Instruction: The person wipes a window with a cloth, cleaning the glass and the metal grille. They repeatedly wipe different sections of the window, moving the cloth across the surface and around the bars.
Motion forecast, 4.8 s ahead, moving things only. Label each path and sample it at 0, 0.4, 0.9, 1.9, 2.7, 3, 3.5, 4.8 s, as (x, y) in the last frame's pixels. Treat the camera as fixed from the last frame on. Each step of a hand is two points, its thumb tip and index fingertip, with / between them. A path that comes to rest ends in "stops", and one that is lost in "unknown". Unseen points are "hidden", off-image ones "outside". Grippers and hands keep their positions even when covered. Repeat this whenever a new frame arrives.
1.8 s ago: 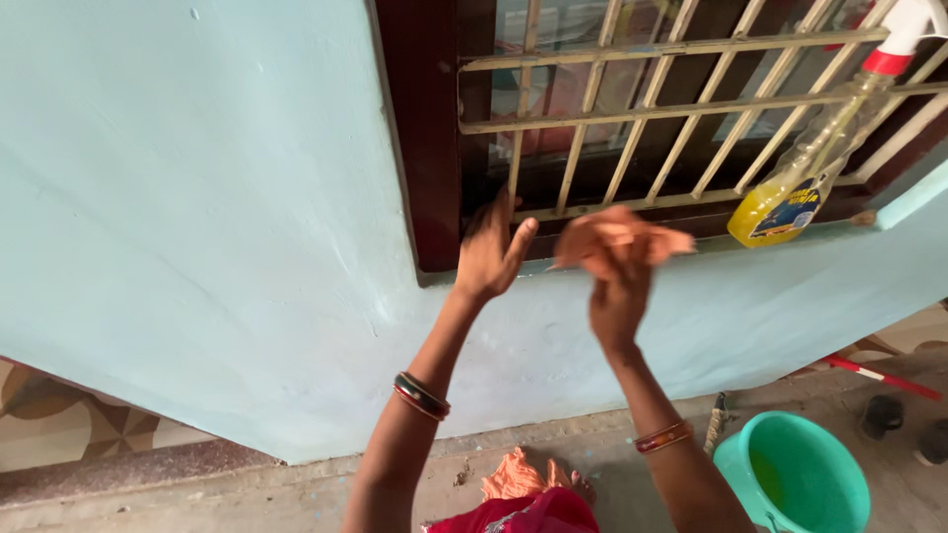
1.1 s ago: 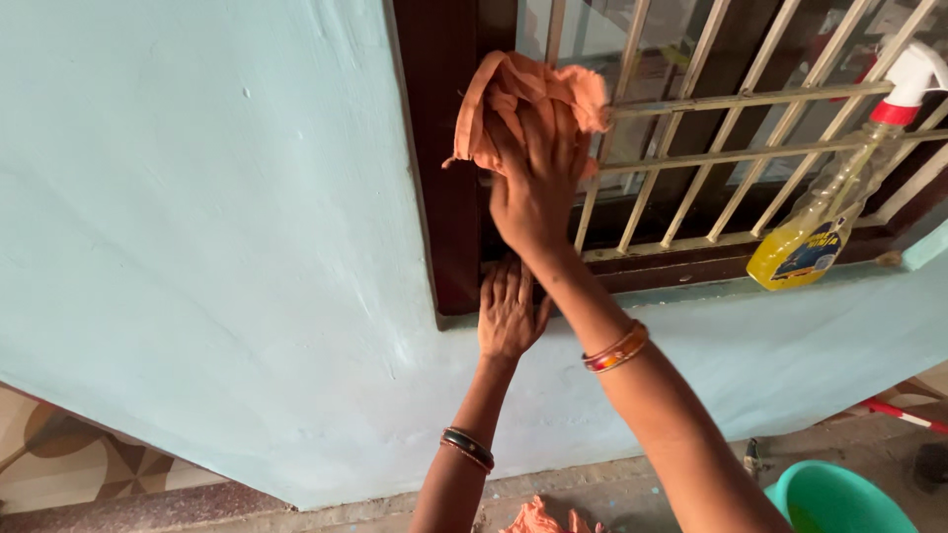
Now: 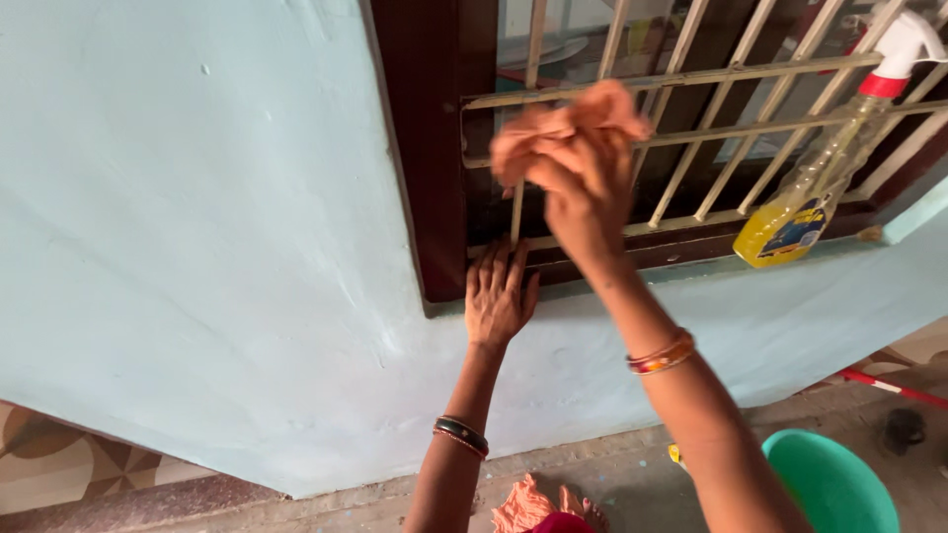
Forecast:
orange cleaning cloth: (569, 129) (750, 112) (520, 178) (571, 200) (711, 207) (669, 200) (660, 261) (582, 237)
right hand: (547, 167)/(538, 168) (687, 154)/(693, 134) (495, 211)/(501, 211) (532, 225)/(540, 206) (654, 232)/(671, 209) (637, 216)/(645, 200) (656, 277)/(651, 267) (560, 273)/(572, 263)

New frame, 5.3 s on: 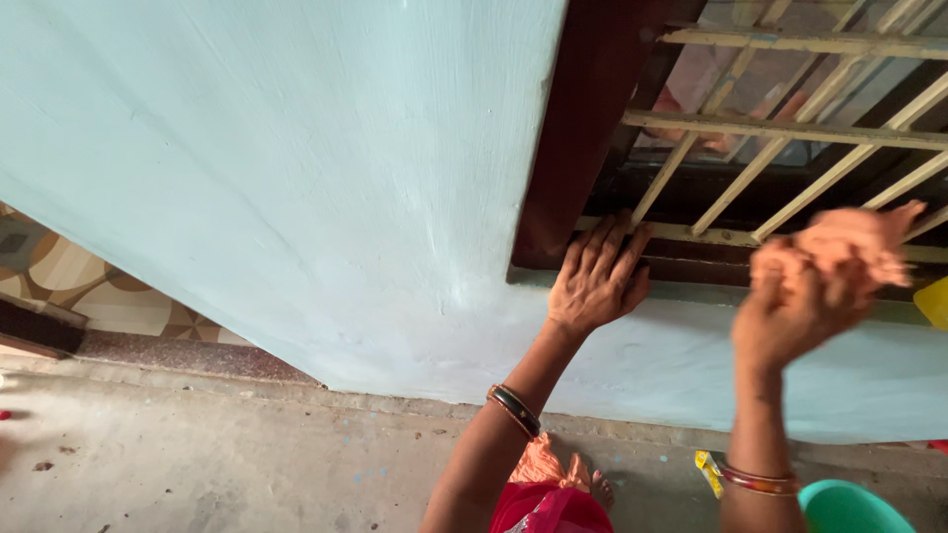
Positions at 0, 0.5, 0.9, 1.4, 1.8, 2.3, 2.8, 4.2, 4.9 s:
orange cleaning cloth: (837, 249) (716, 253) (816, 301) (697, 289) (812, 299) (811, 281) (799, 253) (720, 169) (691, 216)
left hand: (641, 265)/(644, 223) (643, 273)/(637, 229) (637, 265)/(636, 223) (633, 266)/(636, 224) (633, 260)/(639, 221) (634, 263)/(638, 222) (635, 265)/(640, 226) (749, 230)/(705, 169) (693, 248)/(688, 212)
right hand: (769, 267)/(775, 268) (668, 280)/(684, 271) (739, 310)/(769, 293) (659, 318)/(668, 312) (748, 309)/(754, 298) (760, 300)/(776, 283) (739, 282)/(747, 263) (863, 263)/(928, 231) (790, 215)/(846, 186)

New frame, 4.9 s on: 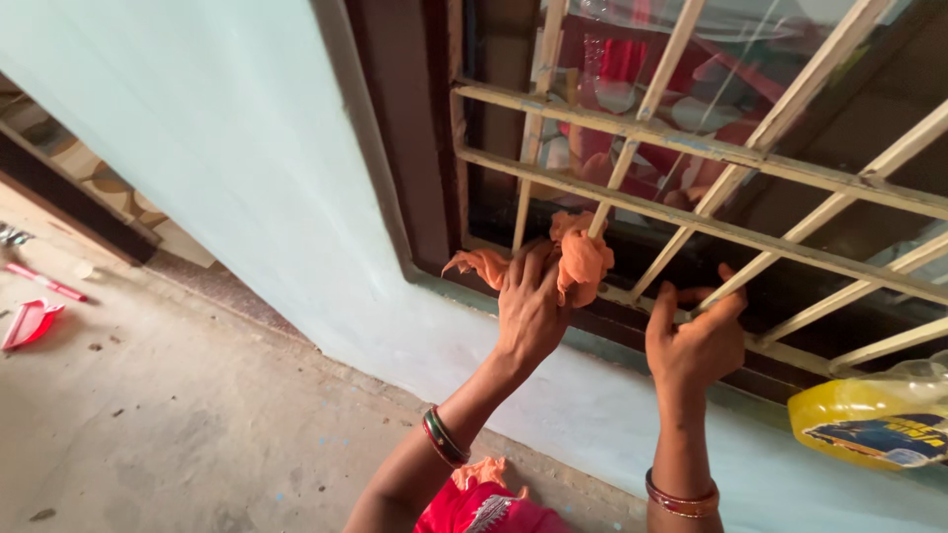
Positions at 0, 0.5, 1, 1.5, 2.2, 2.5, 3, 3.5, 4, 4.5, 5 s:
orange cleaning cloth: (570, 255) (551, 209) (571, 247) (468, 245) (549, 253) (550, 261) (443, 249) outside (475, 279) (490, 386) (469, 298)
left hand: (567, 286)/(565, 250) (557, 255)/(533, 215) (579, 279)/(572, 249) (496, 254)/(497, 228) (529, 269)/(534, 238) (520, 285)/(531, 255) (476, 297)/(472, 265) (483, 29)/outside (477, 296)/(468, 265) (498, 415)/(483, 382) (431, 412)/(438, 392)
right hand: (669, 284)/(723, 270) (659, 289)/(727, 265) (660, 302)/(730, 266) (662, 305)/(725, 275) (668, 311)/(726, 291) (669, 312)/(719, 292) (666, 308)/(722, 285) (671, 310)/(740, 288) (676, 313)/(749, 293) (512, 389)/(557, 360) (478, 333)/(466, 350)

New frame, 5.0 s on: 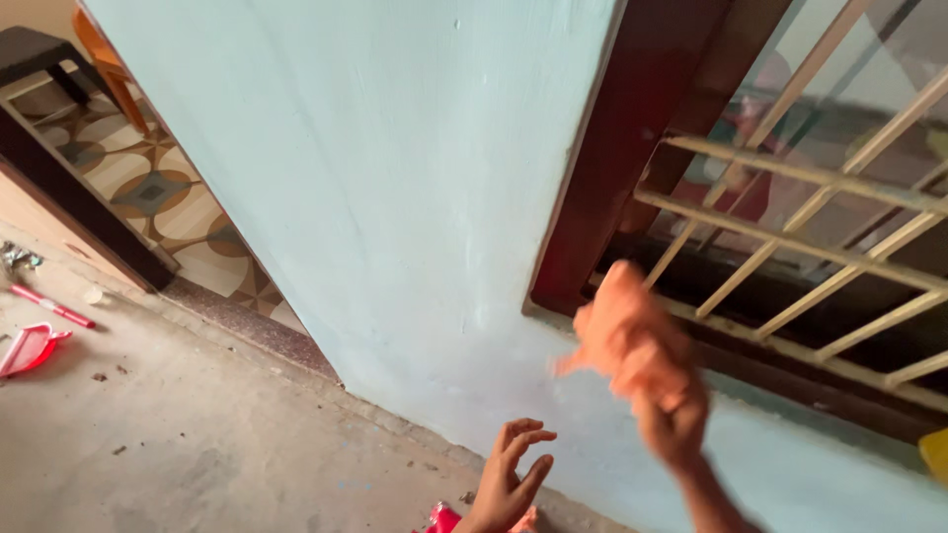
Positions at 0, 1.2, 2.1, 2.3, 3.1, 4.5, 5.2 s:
orange cleaning cloth: (630, 341) (649, 362) (802, 446) outside outside outside outside
left hand: (549, 460)/(551, 438) (562, 348)/(576, 343) (638, 339)/(644, 310) (717, 335)/(734, 311) outside (879, 326)/(857, 324) (874, 342)/(854, 331)
right hand: (643, 376)/(633, 393) (625, 360)/(626, 355) (772, 468)/(807, 447) outside outside outside outside

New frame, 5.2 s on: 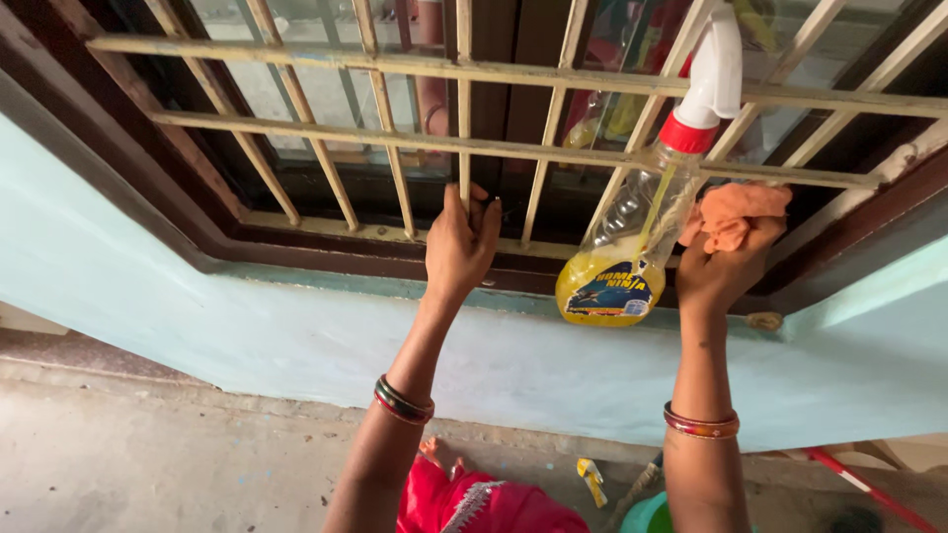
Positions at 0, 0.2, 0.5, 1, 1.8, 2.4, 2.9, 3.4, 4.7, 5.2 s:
orange cleaning cloth: (736, 215) (715, 238) (730, 247) (770, 177) (710, 361) (479, 334) (445, 356) (462, 243) (430, 181) (451, 191)
left hand: (497, 204)/(479, 198) (498, 208)/(480, 200) (499, 210)/(478, 198) (498, 209)/(477, 200) (502, 223)/(479, 200) (447, 343)/(449, 332) (357, 320)/(372, 315) (452, 202)/(436, 177) (358, 190)/(354, 143) (375, 197)/(359, 146)
right hand: (709, 214)/(746, 204) (690, 242)/(713, 232) (721, 250)/(752, 231) (730, 180)/(785, 161) (684, 339)/(706, 323) (506, 346)/(515, 329) (513, 364)/(509, 354) (469, 308)/(485, 286) (410, 213)/(448, 161) (450, 222)/(462, 182)

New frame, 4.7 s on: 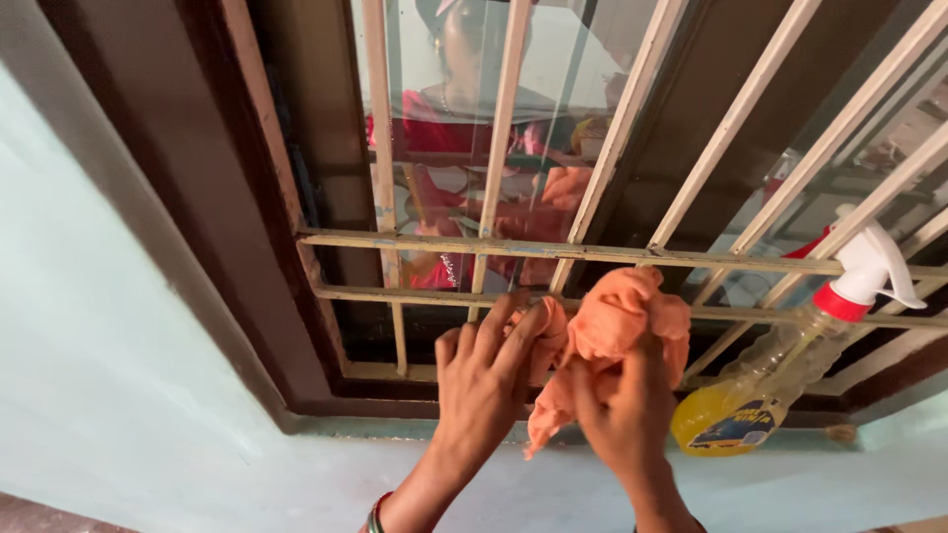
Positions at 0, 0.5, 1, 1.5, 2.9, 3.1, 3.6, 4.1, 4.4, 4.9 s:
orange cleaning cloth: (615, 333) (615, 334) (617, 336) (537, 344) (427, 338) (431, 353) (447, 366) (555, 388) (573, 369) (499, 313)
left hand: (528, 341)/(539, 301) (531, 341)/(533, 299) (513, 386)/(522, 363) (416, 403)/(421, 371) (424, 448)/(412, 399) (392, 459)/(388, 432) (404, 363)/(392, 305) (424, 352)/(414, 303) (448, 347)/(416, 308) (452, 351)/(412, 310)
right hand: (581, 359)/(625, 311) (592, 357)/(615, 322) (586, 352)/(610, 313) (503, 350)/(532, 306) (380, 341)/(372, 298) (372, 359)/(377, 330) (386, 392)/(398, 357) (501, 400)/(508, 380) (524, 383)/(537, 364) (446, 351)/(452, 315)

